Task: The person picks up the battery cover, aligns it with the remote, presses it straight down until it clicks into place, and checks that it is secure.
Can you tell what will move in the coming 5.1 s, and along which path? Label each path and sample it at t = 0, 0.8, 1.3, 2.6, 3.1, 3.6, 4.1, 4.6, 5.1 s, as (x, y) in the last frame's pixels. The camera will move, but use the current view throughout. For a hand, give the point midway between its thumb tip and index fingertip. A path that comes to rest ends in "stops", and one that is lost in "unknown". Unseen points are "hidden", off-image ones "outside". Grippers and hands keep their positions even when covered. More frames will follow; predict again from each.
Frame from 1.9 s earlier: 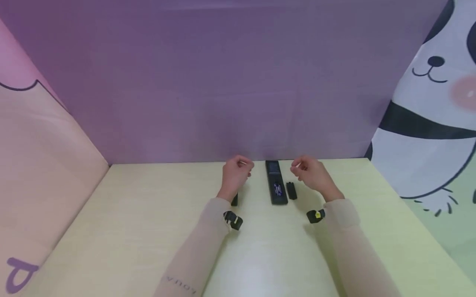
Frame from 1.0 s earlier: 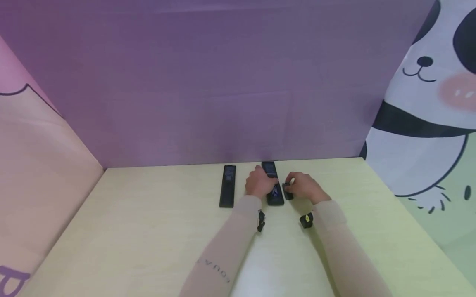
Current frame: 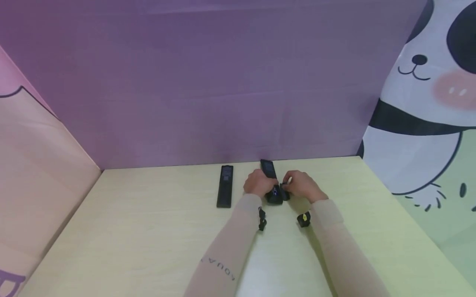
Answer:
black battery cover: (285, 191) (287, 187) (286, 182) (273, 186) stops
left hand: (272, 181) (266, 178) (264, 176) (264, 174) (266, 174) (267, 174) stops
right hand: (285, 185) (289, 179) (289, 175) (278, 176) (275, 178) (275, 179) (275, 179) (277, 175) (278, 175)

